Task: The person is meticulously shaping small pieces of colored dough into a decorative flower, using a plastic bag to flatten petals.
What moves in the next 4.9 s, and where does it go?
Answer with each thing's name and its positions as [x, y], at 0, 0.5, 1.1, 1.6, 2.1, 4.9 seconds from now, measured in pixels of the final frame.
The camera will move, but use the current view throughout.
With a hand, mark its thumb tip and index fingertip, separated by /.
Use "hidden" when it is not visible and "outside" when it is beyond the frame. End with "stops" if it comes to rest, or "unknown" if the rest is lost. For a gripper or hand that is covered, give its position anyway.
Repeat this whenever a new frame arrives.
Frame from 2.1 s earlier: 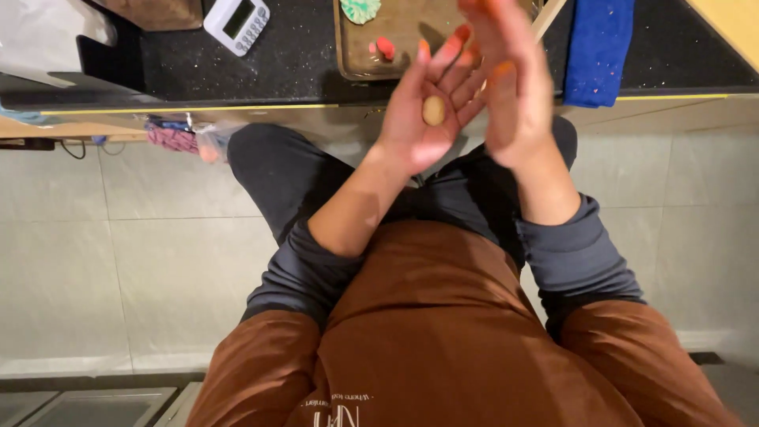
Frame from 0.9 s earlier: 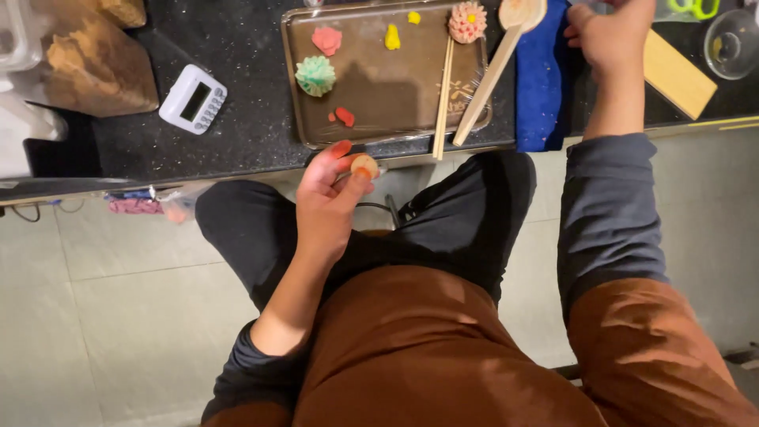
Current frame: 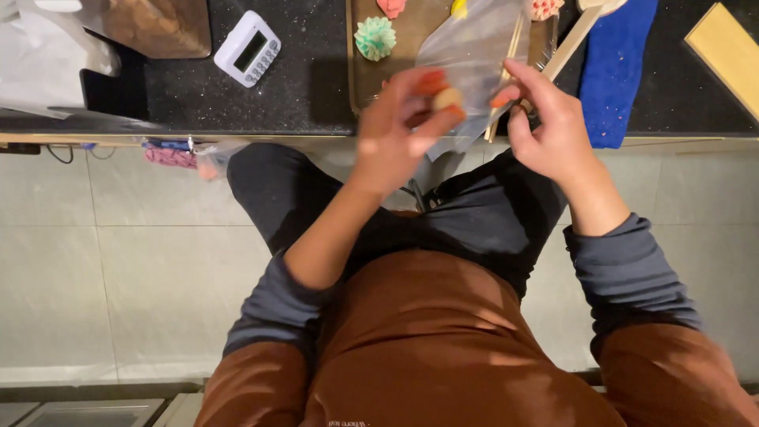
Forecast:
beige dough piece: [447, 101] [477, 96] [472, 71] stops
clear plastic bag: [468, 65] [464, 71] [486, 68] [479, 78] [474, 85] [470, 86]
left hand: [455, 113]/[438, 76] [478, 106]/[467, 77] [463, 90]/[472, 51] [464, 99]/[456, 69] [440, 84]/[424, 53] [439, 98]/[449, 86]
right hand: [525, 108]/[511, 62] [525, 32]/[540, 31] outside [540, 43]/[550, 41] [526, 80]/[529, 45] [598, 30]/[618, 11]

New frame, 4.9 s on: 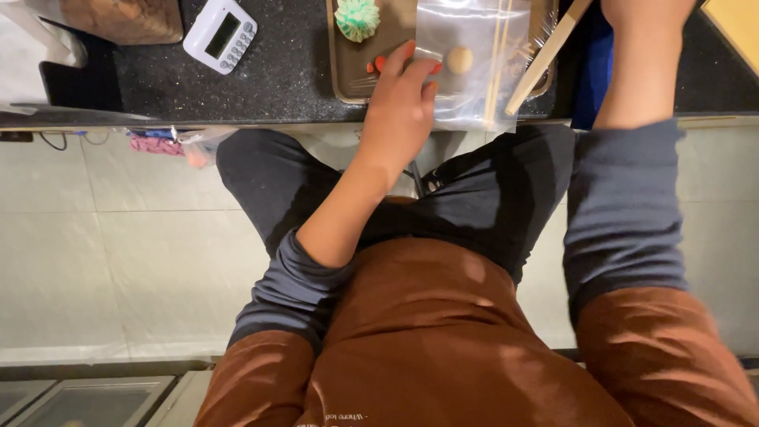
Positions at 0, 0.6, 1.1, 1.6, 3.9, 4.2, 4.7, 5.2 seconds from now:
clear plastic bag: [470, 64] [470, 64] [470, 64] [470, 64] [470, 64] [458, 68] [457, 64] [452, 52]
left hand: [428, 85]/[439, 72] [432, 99]/[442, 59] [438, 101]/[459, 69] [440, 93]/[453, 73] [415, 171]/[415, 159] [426, 176]/[431, 161] [437, 172]/[443, 158] [461, 129]/[449, 106]
right hand: [602, 6]/outside [463, 96]/[458, 13] [461, 87]/[459, 18] [469, 85]/[456, 18] [535, 54]/[528, 34] [470, 119]/[464, 116] [465, 120]/[461, 108] [495, 24]/[489, 36]

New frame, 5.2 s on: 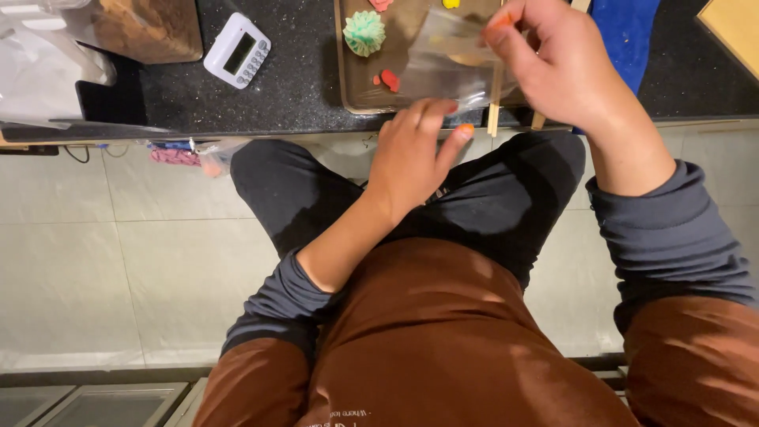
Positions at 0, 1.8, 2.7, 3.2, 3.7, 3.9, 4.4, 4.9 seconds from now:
beige dough piece: [467, 51] [734, 29] [743, 30] [681, 30] [521, 12] [460, 28] [445, 69] [445, 69]
clear plastic bag: [457, 57] [725, 68] [676, 88] [684, 84] hidden hidden hidden outside
left hand: [466, 129]/[454, 108] [685, 69]/[673, 1] [690, 52]/[676, 7] [652, 10]/outside [502, 8]/outside [448, 50]/[463, 24] [392, 76]/[392, 32] [365, 83]/[359, 88]
right hand: [496, 28]/[491, 40] outside outside outside unknown

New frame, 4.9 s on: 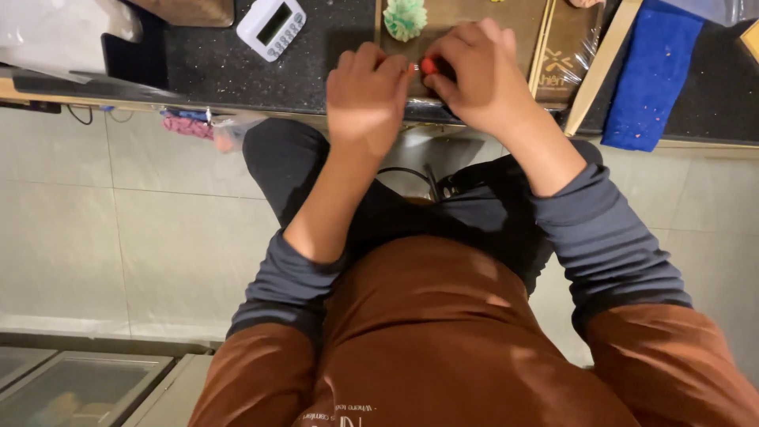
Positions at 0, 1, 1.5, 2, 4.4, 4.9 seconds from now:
red dough piece: [428, 65] [476, 74] [468, 98] [406, 82] [366, 69] [369, 66]
left hand: [405, 67]/[398, 72] [460, 85]/[457, 60] [447, 109]/[444, 83] [401, 80]/[408, 64] [385, 80]/[377, 57] [384, 77]/[376, 55]
right hand: [432, 79]/[435, 66] [483, 82]/[465, 78] [458, 102]/[482, 86] [470, 14]/outside unknown

